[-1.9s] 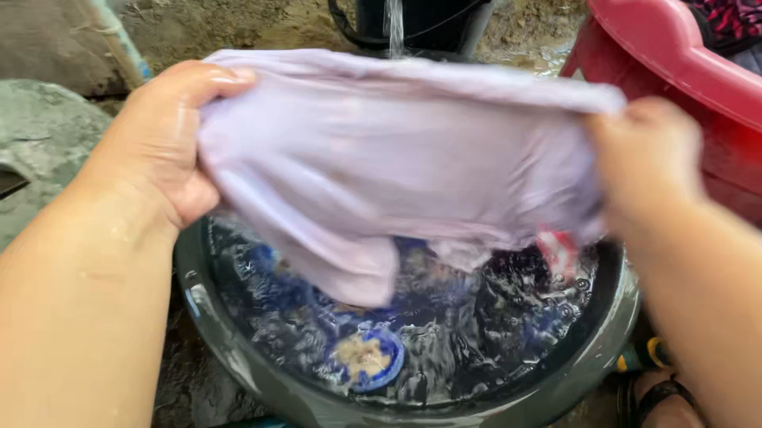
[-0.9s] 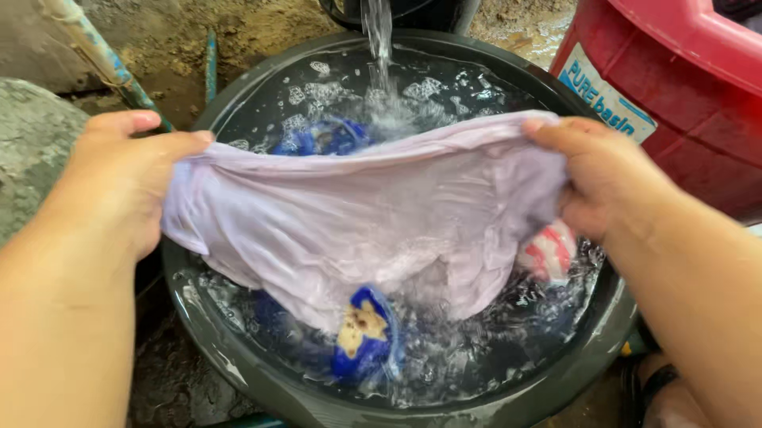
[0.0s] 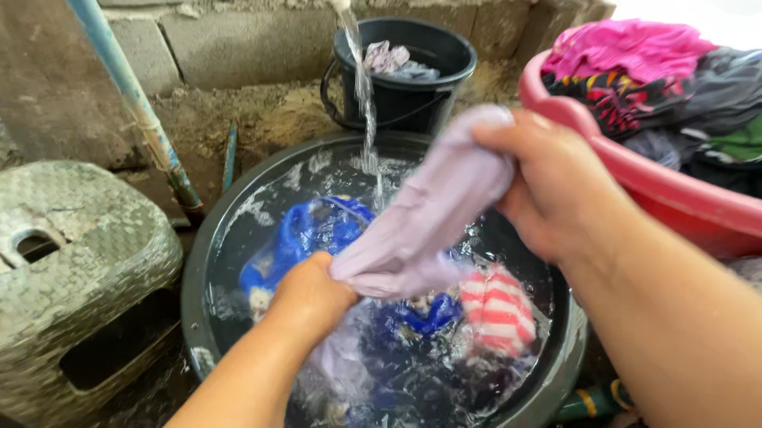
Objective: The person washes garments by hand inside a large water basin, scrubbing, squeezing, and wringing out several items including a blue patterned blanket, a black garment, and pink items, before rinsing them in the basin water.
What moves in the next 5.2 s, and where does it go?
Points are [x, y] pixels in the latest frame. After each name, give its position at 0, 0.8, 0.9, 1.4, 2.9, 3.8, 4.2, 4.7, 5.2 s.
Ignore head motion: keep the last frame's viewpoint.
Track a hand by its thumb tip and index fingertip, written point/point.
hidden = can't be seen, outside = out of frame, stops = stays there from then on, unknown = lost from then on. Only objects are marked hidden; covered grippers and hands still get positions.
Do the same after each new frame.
pale lavender garment: [417, 226] [335, 226] [330, 240] [422, 250] hidden hidden hidden hidden hidden
pink and white striped garment: [497, 309] [497, 309] [497, 309] [497, 309] [497, 309] [497, 309] [497, 309] [497, 309] [391, 335]
left hand: [370, 290]/[347, 264] [262, 204]/[343, 195] [251, 170]/[308, 170] [381, 200]/[393, 225] [337, 14]/outside outside outside [335, 93]/[287, 34] [354, 316]/[366, 314]
right hand: [484, 131]/[471, 128] [387, 174]/[349, 178] [377, 210]/[355, 230] [438, 190]/[435, 197] [403, 140]/[392, 120] [422, 37]/[399, 16] [437, 72]/[426, 45] [482, 222]/[482, 213] [383, 326]/[374, 299]

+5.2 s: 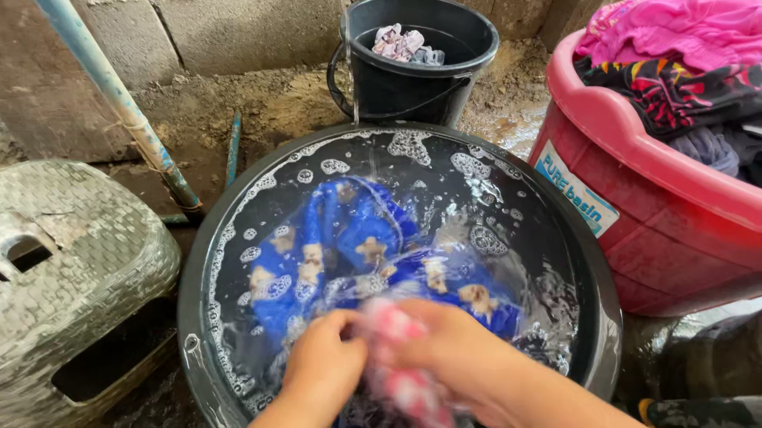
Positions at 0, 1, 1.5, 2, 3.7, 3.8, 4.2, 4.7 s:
pink and white striped garment: [402, 357] [418, 305] [407, 363] [366, 277] [475, 296] [474, 146] [455, 74] [455, 74]
blue teddy-bear patterned blanket: [363, 256] [363, 256] [363, 256] [363, 256] [363, 256] [363, 256] [381, 299] [362, 305]
left hand: [363, 326]/[376, 322] [341, 256]/[334, 267] [384, 304]/[384, 321] [312, 219]/[364, 224] [358, 342]/[309, 300] [368, 372]/[326, 331] [295, 217]/[309, 222] [281, 317]/[222, 322]
right hand: [394, 346]/[385, 312] [504, 264]/[503, 288] [419, 369]/[424, 348] [373, 258]/[375, 221] [444, 249]/[438, 274] [533, 108]/[481, 124] [528, 303]/[522, 304] [408, 317]/[399, 324]

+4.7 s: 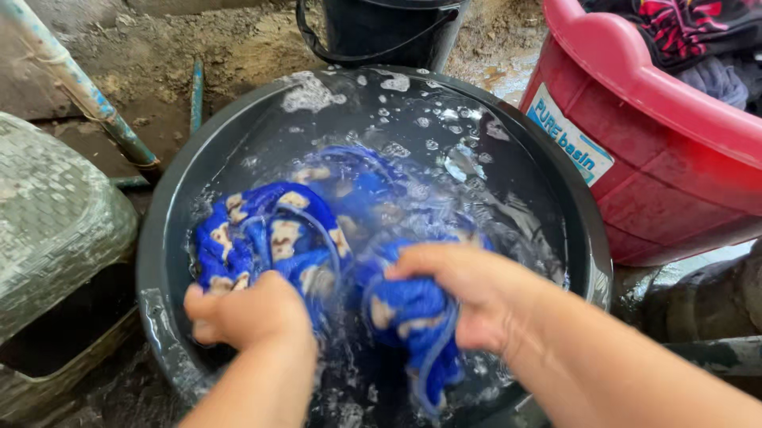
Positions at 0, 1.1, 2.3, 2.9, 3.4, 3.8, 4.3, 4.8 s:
blue teddy-bear patterned blanket: [333, 256] [325, 220] [323, 189] stops
black garment with white spots: hidden hidden [393, 325] [388, 237] [393, 311] [408, 228] [407, 295] [423, 223]
left hand: [255, 278]/[190, 286] [368, 330]/[350, 289] [334, 281]/[341, 288] [337, 255]/[304, 236] [331, 254]/[319, 238] [402, 194]/[410, 194] [420, 345]/[359, 231] [400, 205]/[400, 178]
right hand: [390, 271]/[380, 279] [274, 264]/[270, 261] [374, 266]/[374, 258] [459, 263]/[491, 200] [479, 265]/[468, 255] [415, 235]/[439, 190] [407, 260]/[397, 260] [497, 203]/[482, 225]

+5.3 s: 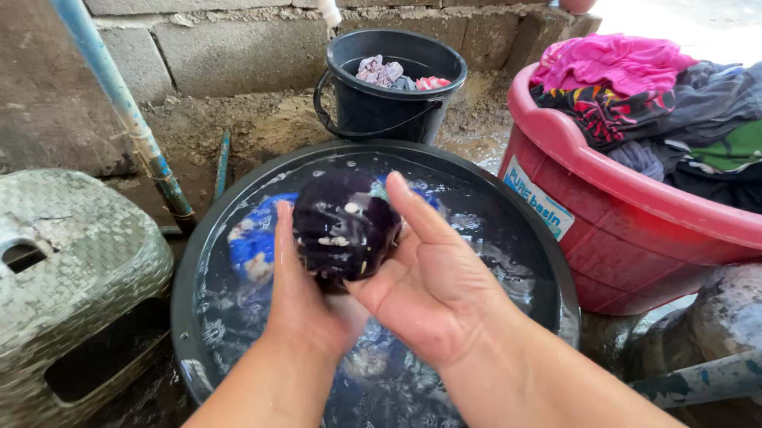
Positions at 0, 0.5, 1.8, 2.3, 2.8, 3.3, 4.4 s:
blue teddy-bear patterned blanket: [262, 238] [262, 238] [262, 238] [262, 238] [262, 238] [389, 252] [373, 282]
black garment with white spots: [345, 224] [425, 261] [439, 327] [416, 70] hidden hidden hidden
left hand: [288, 196]/[339, 197] [396, 201]/[392, 207] [341, 264]/[325, 266] [359, 276]/[339, 245] [412, 338]/[406, 359] [383, 201]/[399, 215] [309, 166]/[299, 186]
right hand: [401, 180]/[362, 191] [440, 207]/[429, 221] [443, 279]/[435, 270] [466, 218]/[452, 224] [412, 334]/[405, 326] [416, 349]/[434, 319] [427, 259]/[453, 272]

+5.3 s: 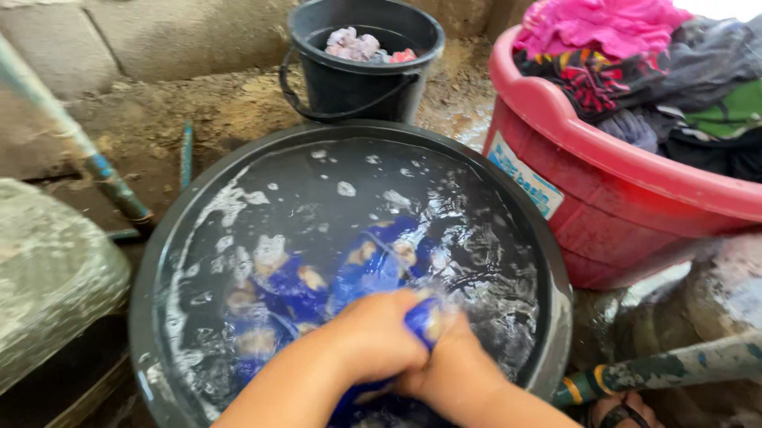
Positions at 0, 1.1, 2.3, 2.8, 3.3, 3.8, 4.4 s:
blue teddy-bear patterned blanket: [345, 297] [369, 303] [381, 300] [402, 281] [359, 309] [361, 307] [347, 295]
left hand: [413, 365]/[423, 310] [331, 388]/[340, 378] [389, 362]/[392, 311] [294, 222]/[294, 220] [315, 377]/[300, 360] [321, 279]/[318, 272] [298, 307]/[294, 302]
right hand: [390, 380]/[417, 313] [417, 389]/[405, 351] [400, 280]/[386, 267] [537, 199]/[530, 203] [426, 399]/[423, 369] [408, 324]/[426, 313] [432, 312]/[435, 301]

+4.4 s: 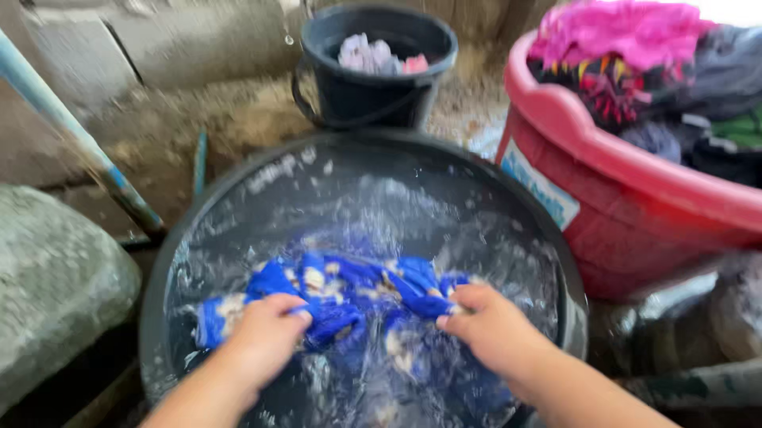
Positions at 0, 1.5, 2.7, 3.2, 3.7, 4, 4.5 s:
blue teddy-bear patterned blanket: [357, 303] [372, 342] [362, 336] [330, 246] [365, 325] [373, 339] [334, 333]
left hand: [308, 314]/[305, 309] [317, 344]/[313, 335] [320, 346]/[307, 322] [36, 126]/[17, 102] [361, 301]/[356, 316] outside/[356, 385] [273, 211]/[281, 234]
right hand: [444, 323]/[447, 311] [441, 354]/[442, 342] [455, 397]/[428, 354] [567, 154]/[550, 163] [386, 381]/[398, 301] outside/[420, 364] [437, 427]/[420, 379]

